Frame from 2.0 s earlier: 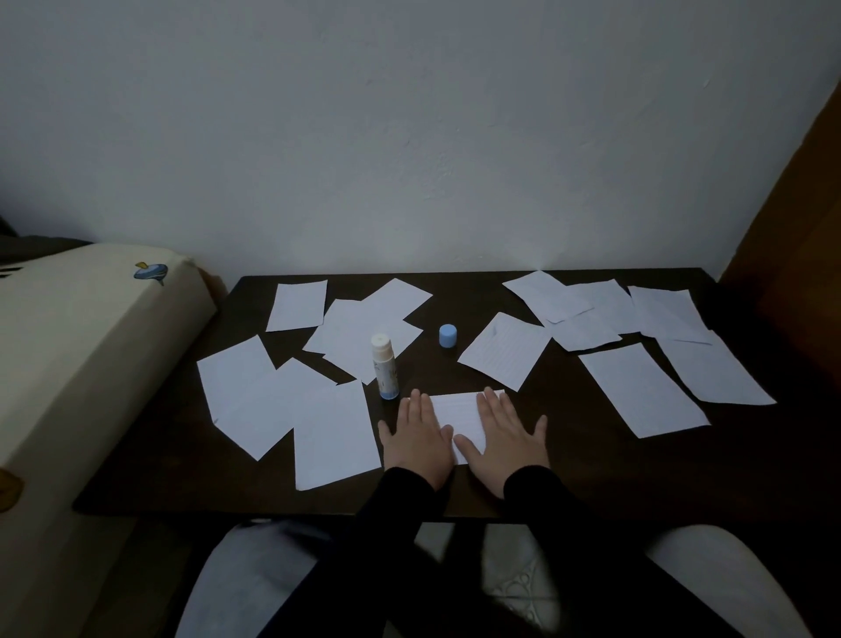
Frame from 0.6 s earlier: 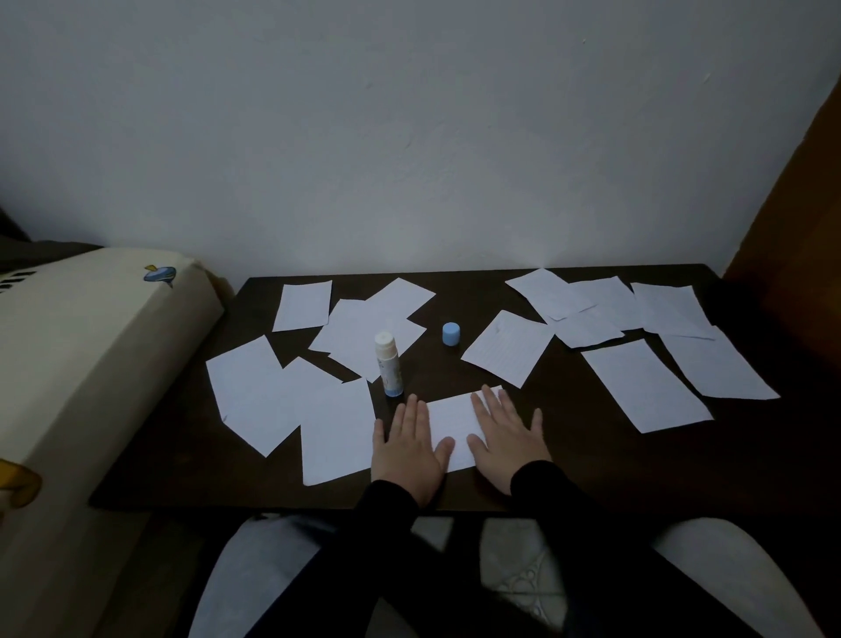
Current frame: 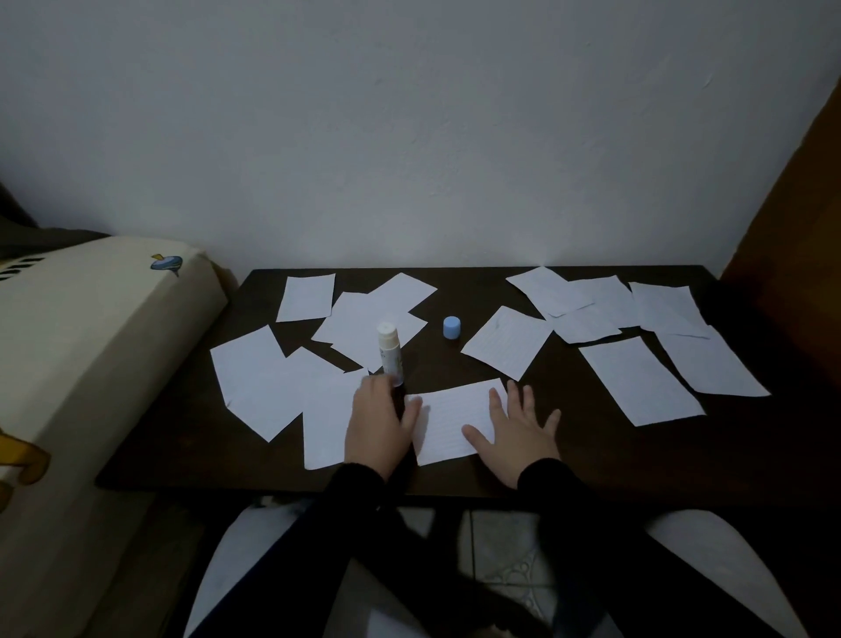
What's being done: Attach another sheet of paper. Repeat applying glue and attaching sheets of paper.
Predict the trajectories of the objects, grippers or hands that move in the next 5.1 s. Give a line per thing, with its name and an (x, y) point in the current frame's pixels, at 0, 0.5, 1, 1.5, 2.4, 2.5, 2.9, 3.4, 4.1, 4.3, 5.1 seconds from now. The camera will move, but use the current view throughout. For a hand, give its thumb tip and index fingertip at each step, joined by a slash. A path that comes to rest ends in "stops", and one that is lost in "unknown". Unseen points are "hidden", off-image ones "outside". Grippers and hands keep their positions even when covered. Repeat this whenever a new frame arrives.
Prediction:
white glue stick with blue base: (390, 355) (370, 346) (276, 384) (271, 390) (302, 370) (328, 359) (363, 339) (355, 344) (366, 346) (403, 355) (405, 342)
plain white paper sheet: (330, 421) (330, 421) (330, 421) (324, 414) (415, 350) (428, 349) (436, 365) (451, 351) (448, 363) (449, 366) (445, 374)
left hand: (417, 391)/(400, 374) (383, 350)/(368, 349) (315, 406)/(275, 380) (304, 400)/(270, 384) (327, 379)/(301, 369) (354, 372)/(326, 356) (382, 358)/(356, 337) (377, 359)/(349, 340) (399, 357)/(362, 345) (441, 385)/(399, 358) (423, 354)/(404, 345)
right hand: (464, 421)/(491, 385) (437, 426)/(449, 388) (421, 425)/(426, 383) (346, 417)/(362, 381) (440, 350)/(449, 339) (455, 348)/(462, 336) (459, 355)/(458, 344) (476, 338)/(477, 324) (479, 370)/(476, 347) (480, 384)/(475, 363) (487, 389)/(475, 365)

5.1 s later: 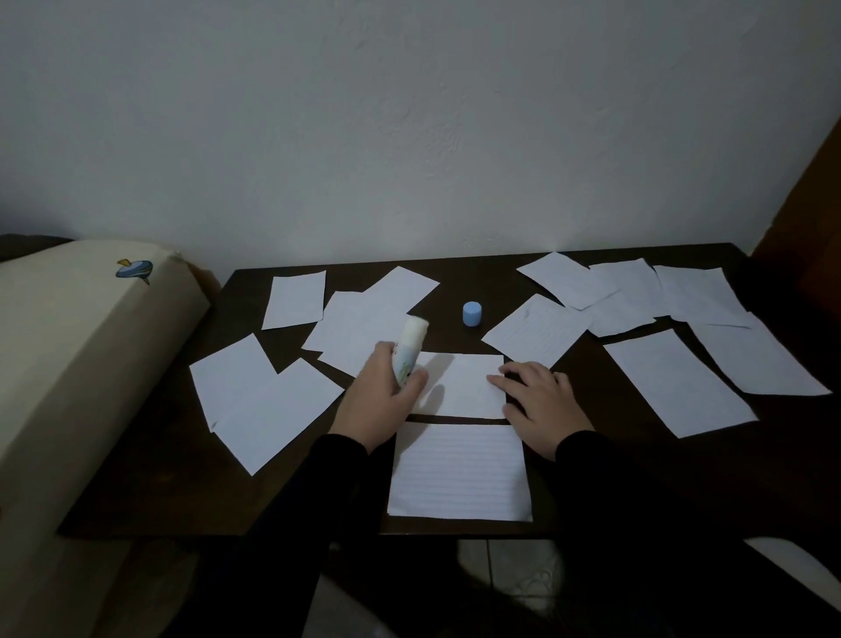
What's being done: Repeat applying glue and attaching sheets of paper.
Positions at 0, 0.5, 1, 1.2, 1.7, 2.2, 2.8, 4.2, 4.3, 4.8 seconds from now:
white glue stick with blue base: (407, 351) (457, 357) (453, 364) (473, 372) (481, 375) (430, 369) (402, 366) (484, 329) (472, 328) (413, 328)
plain white paper sheet: (455, 385) (480, 383) stops
left hand: (429, 365)/(406, 355) (469, 378)/(454, 354) (456, 353)/(444, 340) (486, 369)/(472, 345) (490, 382)/(482, 347) (444, 375)/(432, 345) (417, 373)/(402, 348) (488, 348)/(484, 309) (477, 347)/(472, 309) (422, 344)/(409, 314)

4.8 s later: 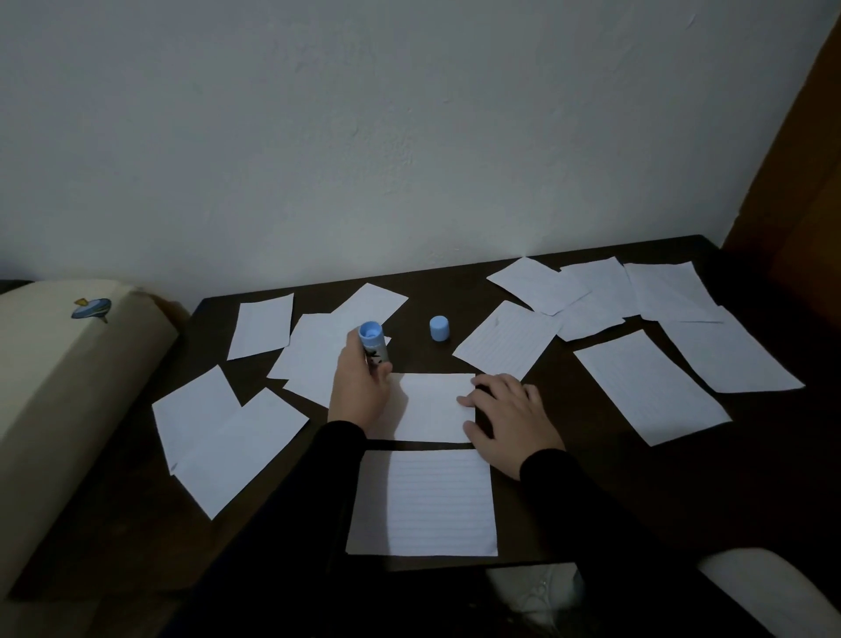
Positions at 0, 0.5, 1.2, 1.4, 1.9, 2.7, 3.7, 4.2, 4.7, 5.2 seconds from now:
white glue stick with blue base: (376, 349) (315, 385) (329, 391) (327, 391) (348, 386) (431, 396) (325, 395) (397, 343) (449, 333) (387, 333)
plain white paper sheet: (420, 406) (415, 403) (414, 402) (418, 390) (413, 402) (417, 368) (413, 398) (419, 406) (430, 407) (430, 407)
left hand: (387, 365)/(372, 334) (335, 379)/(291, 375) (347, 386)/(312, 380) (348, 388)/(314, 380) (369, 388)/(335, 369) (447, 411)/(437, 376) (340, 389)/(299, 376) (415, 349)/(386, 323) (458, 347)/(443, 312) (403, 343)/(377, 317)
right hand: (463, 418)/(457, 397) (465, 408)/(461, 394) (458, 415)/(455, 393) (455, 419)/(454, 399) (460, 417)/(444, 393) (459, 416)/(449, 392) (458, 417)/(445, 395) (454, 415)/(454, 378) stops

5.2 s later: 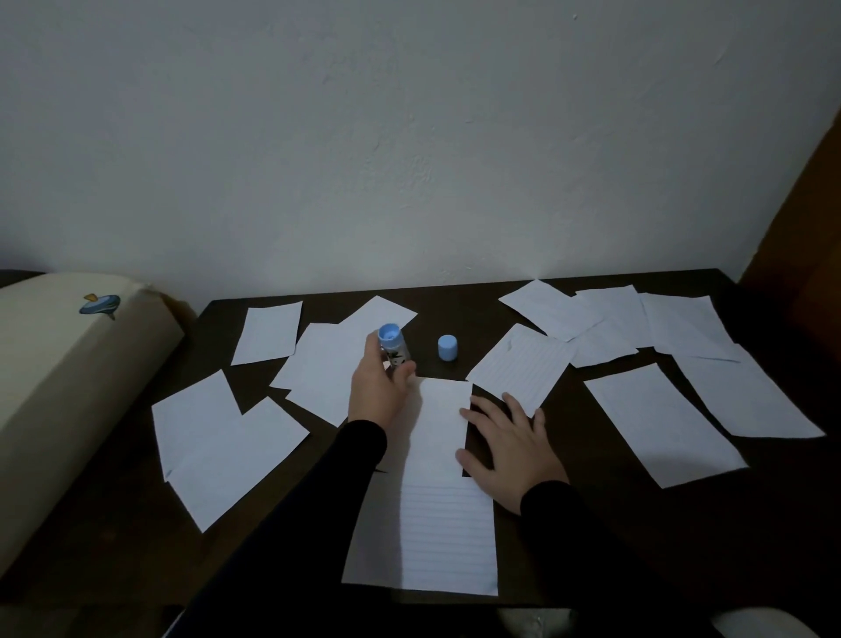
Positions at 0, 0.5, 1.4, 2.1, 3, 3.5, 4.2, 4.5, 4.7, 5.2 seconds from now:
white glue stick with blue base: (396, 350) (327, 382) (341, 402) (321, 404) (339, 406) stops
plain white paper sheet: (428, 429) (425, 429) (430, 431) (439, 433) (451, 426) (450, 424) (408, 449) stops
creased lined paper sheet: (520, 366) (520, 366) (520, 366) (520, 366) (531, 362) (532, 383) (535, 364) (460, 378) (443, 387) (446, 386)
left hand: (410, 362)/(386, 333) (336, 378)/(310, 371) (346, 427)/(330, 392) (340, 405)/(319, 395) (428, 430)/(427, 409) (438, 431)/(424, 398) (439, 433)/(421, 401) (423, 418)/(424, 410) (423, 422)/(418, 435) (399, 409)/(404, 425)
right hand: (456, 441)/(459, 403) (458, 439)/(466, 406) (463, 436)/(474, 394) (464, 438)/(475, 403) (538, 402)/(534, 369) (522, 399)/(544, 365) (529, 372)/(546, 355) (451, 389)/(465, 368) (434, 404)/(448, 379) (479, 397)/(494, 361)

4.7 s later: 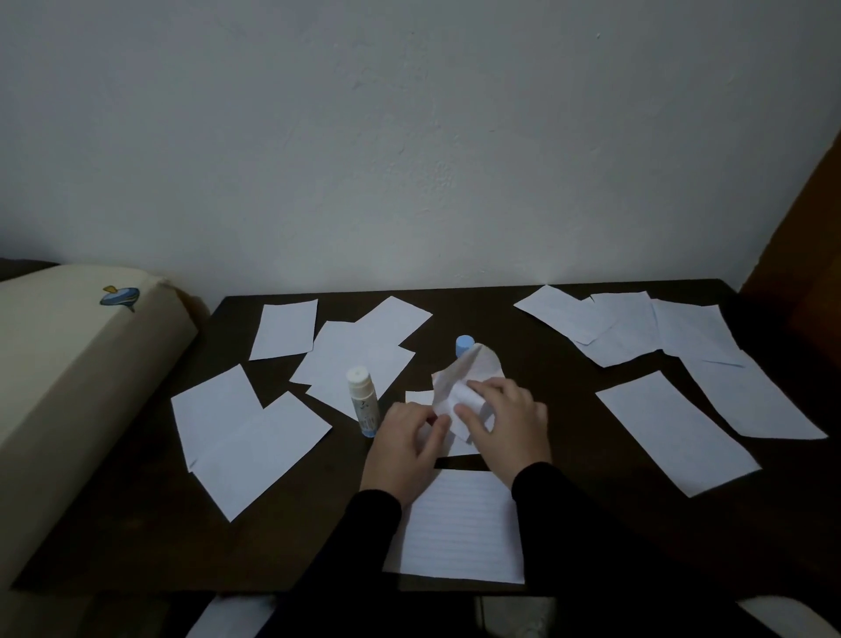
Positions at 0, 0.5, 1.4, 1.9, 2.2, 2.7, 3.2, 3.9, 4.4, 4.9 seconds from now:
creased lined paper sheet: (467, 384) (469, 384) (461, 416) stops
left hand: (447, 418)/(442, 430) (424, 405)/(427, 420) (417, 422)/(426, 421) (426, 413)/(429, 397) (457, 397)/(451, 366) (456, 411)/(429, 383) (450, 429)/(422, 392) (455, 423)/(431, 388) (429, 435)/(428, 424) (387, 415)/(363, 396)
right hand: (457, 401)/(468, 378) (500, 396)/(514, 361) (508, 417)/(494, 410) (499, 413)/(496, 398) (469, 402)/(466, 375) (466, 412)/(472, 381) (487, 431)/(500, 395) (466, 424)/(476, 386) (483, 435)/(499, 398) (465, 427)/(495, 377)

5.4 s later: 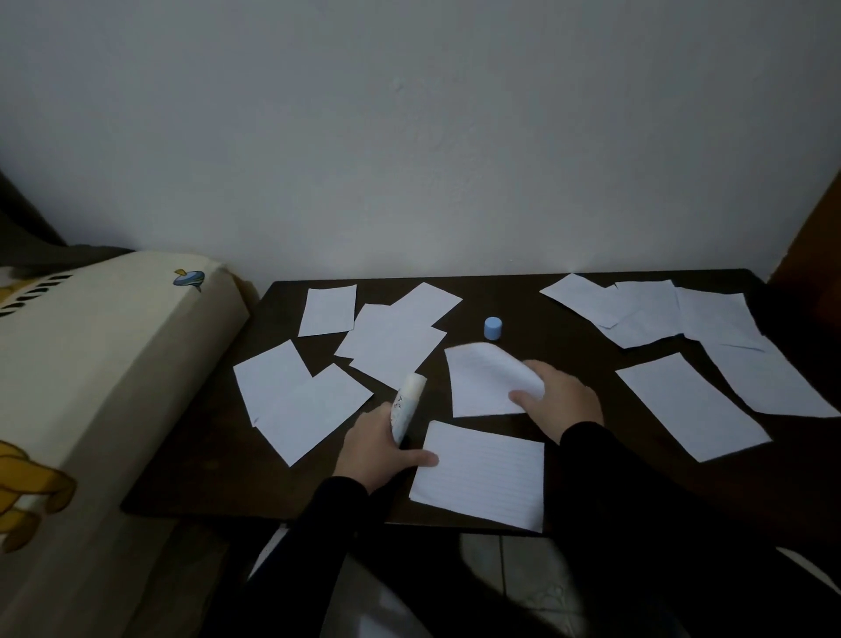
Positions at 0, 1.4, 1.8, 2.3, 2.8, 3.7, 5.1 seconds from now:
white glue stick with blue base: (406, 408) (392, 408) (357, 378) (341, 379) (343, 379) (358, 349) (508, 352)
creased lined paper sheet: (493, 381) (488, 424) (495, 439) stops
plain white paper sheet: (398, 353) (398, 353) (398, 353) (399, 356) (443, 362) (475, 362) (471, 344)
left hand: (441, 454)/(403, 414) (435, 435)/(395, 413) (380, 386)/(359, 381) (354, 392)/(332, 380) (355, 391)/(335, 380) (385, 352)/(371, 344) (511, 371)/(504, 333)
right hand: (512, 387)/(525, 360) (498, 501)/(484, 429) (445, 399)/(445, 379) (404, 383)/(403, 357) (446, 379)/(448, 360) (519, 377)/(504, 357) (511, 373)/(511, 364)

